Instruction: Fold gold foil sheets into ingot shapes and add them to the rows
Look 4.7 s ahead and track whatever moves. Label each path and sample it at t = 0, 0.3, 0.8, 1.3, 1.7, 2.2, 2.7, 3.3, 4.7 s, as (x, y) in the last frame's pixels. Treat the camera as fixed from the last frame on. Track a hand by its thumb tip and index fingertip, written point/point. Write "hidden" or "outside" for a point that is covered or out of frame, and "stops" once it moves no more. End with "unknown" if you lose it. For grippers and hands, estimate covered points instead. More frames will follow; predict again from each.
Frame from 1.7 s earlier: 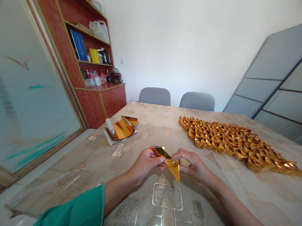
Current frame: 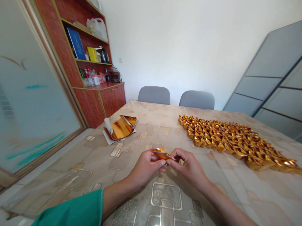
left hand: (169, 162)/(168, 160) (169, 159)/(167, 160) (170, 161)/(168, 162) (166, 157)/(165, 156) (167, 157)/(165, 157) (165, 154)/(161, 151) (165, 155)/(157, 149) (161, 151)/(155, 138) (162, 151)/(159, 153)
right hand: (168, 160)/(172, 165) (166, 161)/(173, 166) (168, 157)/(171, 165) (166, 161)/(171, 164) (168, 159)/(174, 166) (169, 157)/(170, 165) (165, 163)/(166, 166) (166, 159)/(167, 163) (171, 154)/(171, 155)

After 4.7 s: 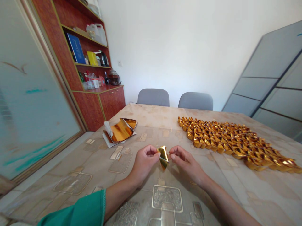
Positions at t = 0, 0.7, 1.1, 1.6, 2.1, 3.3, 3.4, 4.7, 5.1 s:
left hand: (162, 153)/(158, 155) (160, 154)/(157, 153) (164, 157)/(159, 155) (168, 161)/(162, 160) (169, 159)/(164, 161) (169, 159)/(163, 159) (169, 158)/(162, 159) (169, 159)/(163, 159) (167, 157)/(161, 158)
right hand: (171, 156)/(171, 157) (169, 161)/(166, 158) (170, 164)/(169, 161) (169, 159)/(171, 164) (170, 161)/(173, 166) (167, 161)/(173, 161) (168, 161)/(173, 161) (167, 161)/(172, 154) (169, 159)/(173, 161)

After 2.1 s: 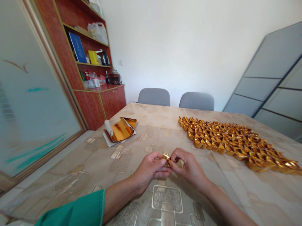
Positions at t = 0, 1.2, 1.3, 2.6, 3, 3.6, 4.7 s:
right hand: (171, 161)/(173, 166) (168, 161)/(173, 161) (168, 161)/(173, 161) (167, 161)/(173, 154) (170, 159)/(173, 161) (169, 162)/(172, 163) (170, 163)/(173, 164)

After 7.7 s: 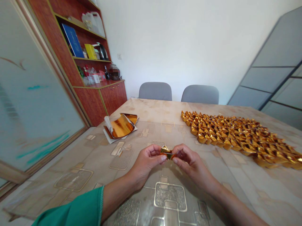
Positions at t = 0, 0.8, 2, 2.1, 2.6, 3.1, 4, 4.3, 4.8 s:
left hand: (168, 157)/(164, 153) (165, 153)/(161, 152) (171, 158)/(164, 156) (171, 159)/(165, 156) (172, 160)/(169, 158) (169, 155)/(163, 154) (168, 156)/(161, 155) (168, 157)/(162, 156) (167, 151)/(162, 153)
right hand: (173, 159)/(173, 158) (172, 162)/(173, 161) (171, 157)/(174, 160) (171, 157)/(174, 160) (172, 159)/(176, 163) (172, 156)/(173, 156) (171, 158)/(175, 162) (172, 157)/(175, 162) (173, 152)/(175, 158)

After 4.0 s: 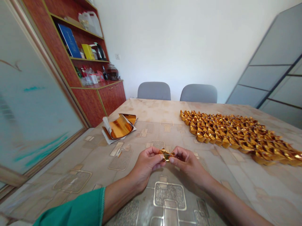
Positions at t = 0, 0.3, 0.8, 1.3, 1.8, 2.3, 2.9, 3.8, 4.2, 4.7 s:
folded gold foil sheet: (166, 154) (166, 156) (166, 149) (167, 150) (167, 149) (168, 151) (168, 152) (168, 149) (169, 153) (167, 151)
left hand: (167, 156)/(160, 155) (167, 156)/(161, 155) (165, 151)/(161, 152) (166, 152)/(162, 154) (167, 152)/(164, 149) (169, 155)/(166, 154) (171, 157)/(166, 157) (166, 150)/(166, 151) (164, 149)/(164, 151) (163, 148)/(163, 152)
right hand: (170, 157)/(174, 161) (171, 156)/(174, 162) (172, 151)/(174, 157) (172, 153)/(173, 155) (171, 154)/(171, 153) (171, 154)/(174, 159) (169, 157)/(171, 161) (174, 155)/(172, 151) (177, 156)/(172, 155) (173, 158)/(169, 159)

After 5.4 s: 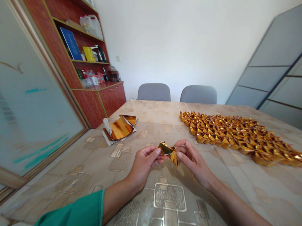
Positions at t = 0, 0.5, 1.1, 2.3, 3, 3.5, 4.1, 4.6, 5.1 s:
folded gold foil sheet: (168, 152) (172, 150) (174, 156) (167, 154) (162, 155) (168, 150) (166, 155) stops
left hand: (163, 149)/(163, 151) (164, 149)/(166, 153) (169, 157)/(172, 157) (168, 156)/(166, 148) (162, 149)/(156, 150) (157, 145)/(158, 145) (162, 150)/(161, 148) stops
right hand: (178, 151)/(176, 149) (179, 151)/(175, 152) (182, 150)/(177, 153) (174, 156)/(179, 157) (174, 155)/(177, 158) (177, 151)/(177, 145) (171, 159)/(178, 159) (171, 159)/(177, 159) (172, 156)/(174, 156)

